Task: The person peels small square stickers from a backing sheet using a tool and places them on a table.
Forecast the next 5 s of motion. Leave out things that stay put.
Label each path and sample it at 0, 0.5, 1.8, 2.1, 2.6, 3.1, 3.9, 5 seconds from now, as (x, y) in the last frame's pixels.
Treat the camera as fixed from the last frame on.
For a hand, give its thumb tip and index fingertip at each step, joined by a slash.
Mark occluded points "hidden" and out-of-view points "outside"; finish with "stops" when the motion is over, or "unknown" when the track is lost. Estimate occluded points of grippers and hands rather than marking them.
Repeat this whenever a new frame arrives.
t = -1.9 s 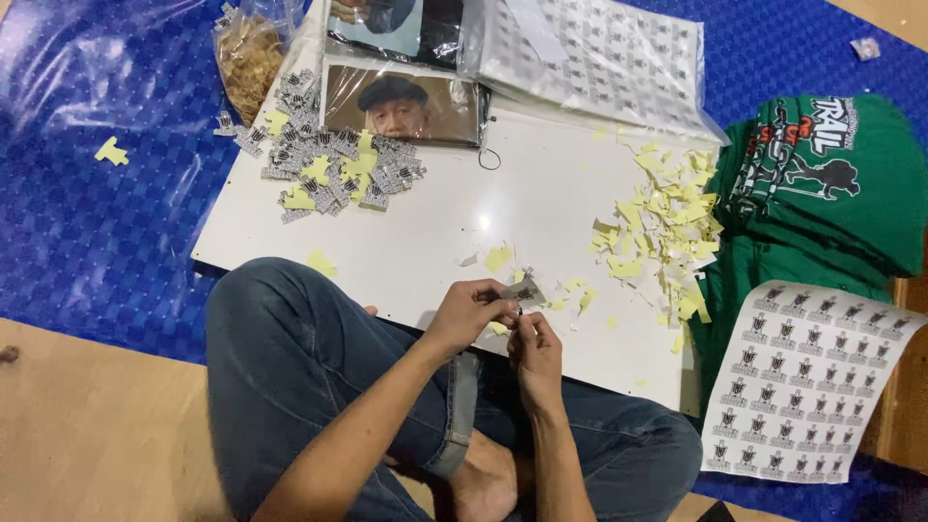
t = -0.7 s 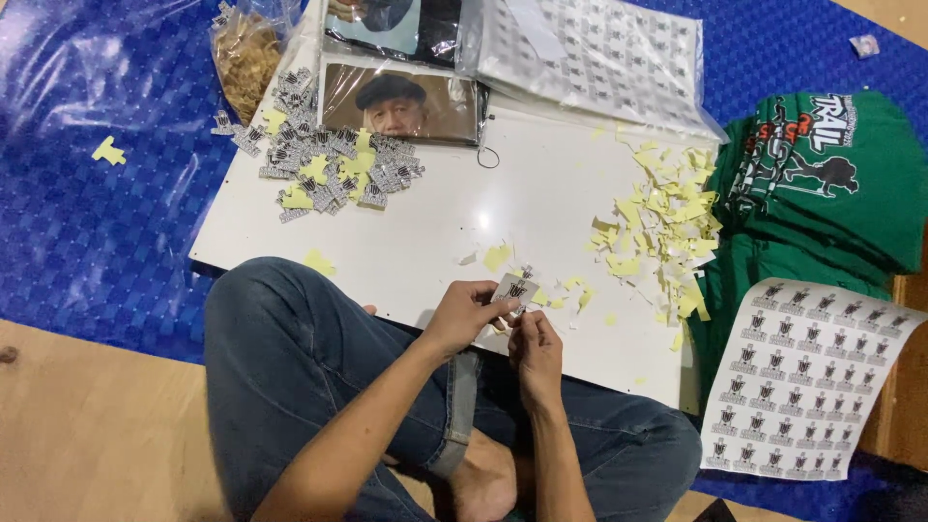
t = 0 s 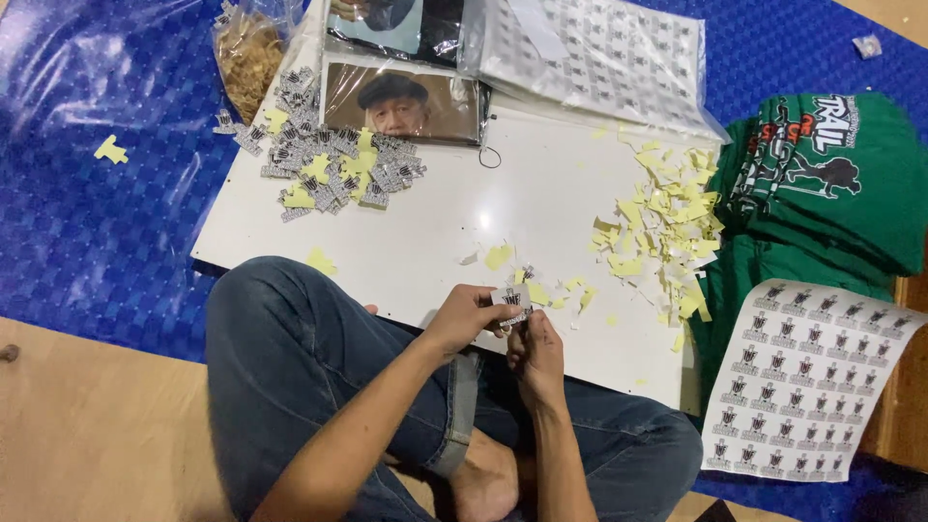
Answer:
small printed logo sticker: (512, 302) (509, 303) (523, 290) (525, 291) (525, 293) (521, 285) (524, 292) (526, 299)
left hand: (520, 308)/(518, 310) (519, 310)/(516, 309) (520, 301)/(521, 296) (516, 303)/(516, 294) (516, 301)/(515, 293) (514, 292)/(512, 288) (512, 300)/(511, 293) (513, 304)/(514, 296)

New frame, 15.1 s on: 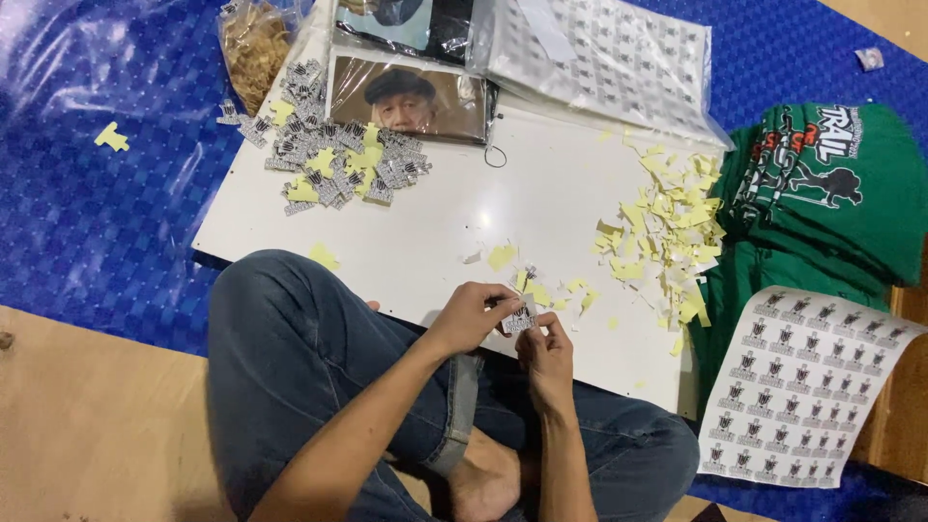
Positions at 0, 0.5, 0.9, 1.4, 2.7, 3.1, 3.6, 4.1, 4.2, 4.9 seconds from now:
small printed logo sticker: (518, 315) (520, 318) (521, 317) (520, 318) (515, 319) (517, 314) (511, 299) (502, 286) (504, 287) (506, 294)
small black thread snips: (529, 339) (529, 340) (527, 341) (526, 341) (557, 329) (556, 329) (548, 329) (513, 324) stops
left hand: (520, 305)/(526, 304) (522, 307)/(527, 308) (522, 306)/(527, 305) (520, 311)/(527, 309) (521, 304)/(524, 299) (524, 316)/(526, 296) (522, 302)/(520, 291) (511, 295)/(509, 284) (511, 296)/(511, 285) (515, 300)/(514, 292)
right hand: (530, 325)/(530, 331) (530, 322)/(528, 333) (524, 324)/(529, 331) (529, 321)/(531, 331) (536, 316)/(533, 324) (536, 316)/(532, 322) (530, 313)/(527, 319) (527, 316)/(499, 332) (528, 316)/(502, 333) (527, 314)/(508, 331)

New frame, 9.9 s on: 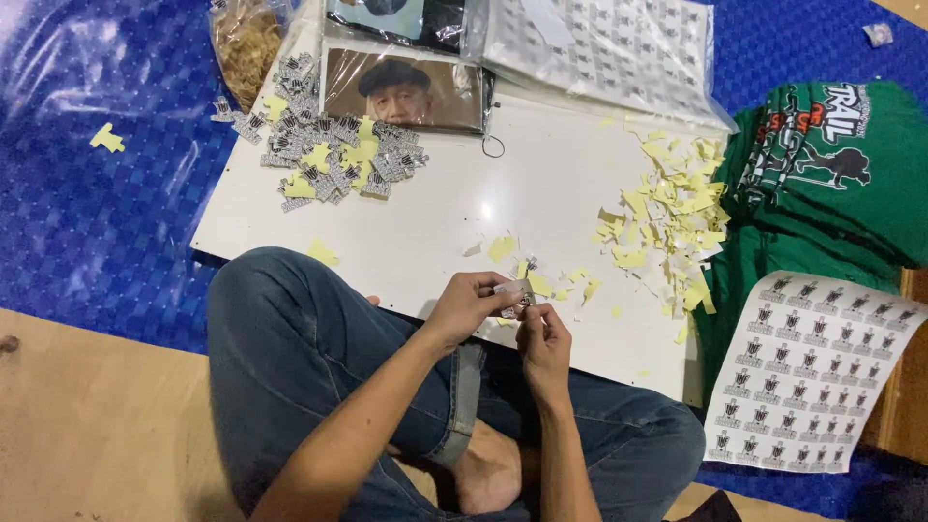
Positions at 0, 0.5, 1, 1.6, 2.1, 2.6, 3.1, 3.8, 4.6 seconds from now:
small printed logo sticker: (515, 293) (516, 297) (517, 300) (518, 311) stops
small black thread snips: (525, 315) (527, 315) (525, 317) (528, 330) (529, 332) (530, 334) stops

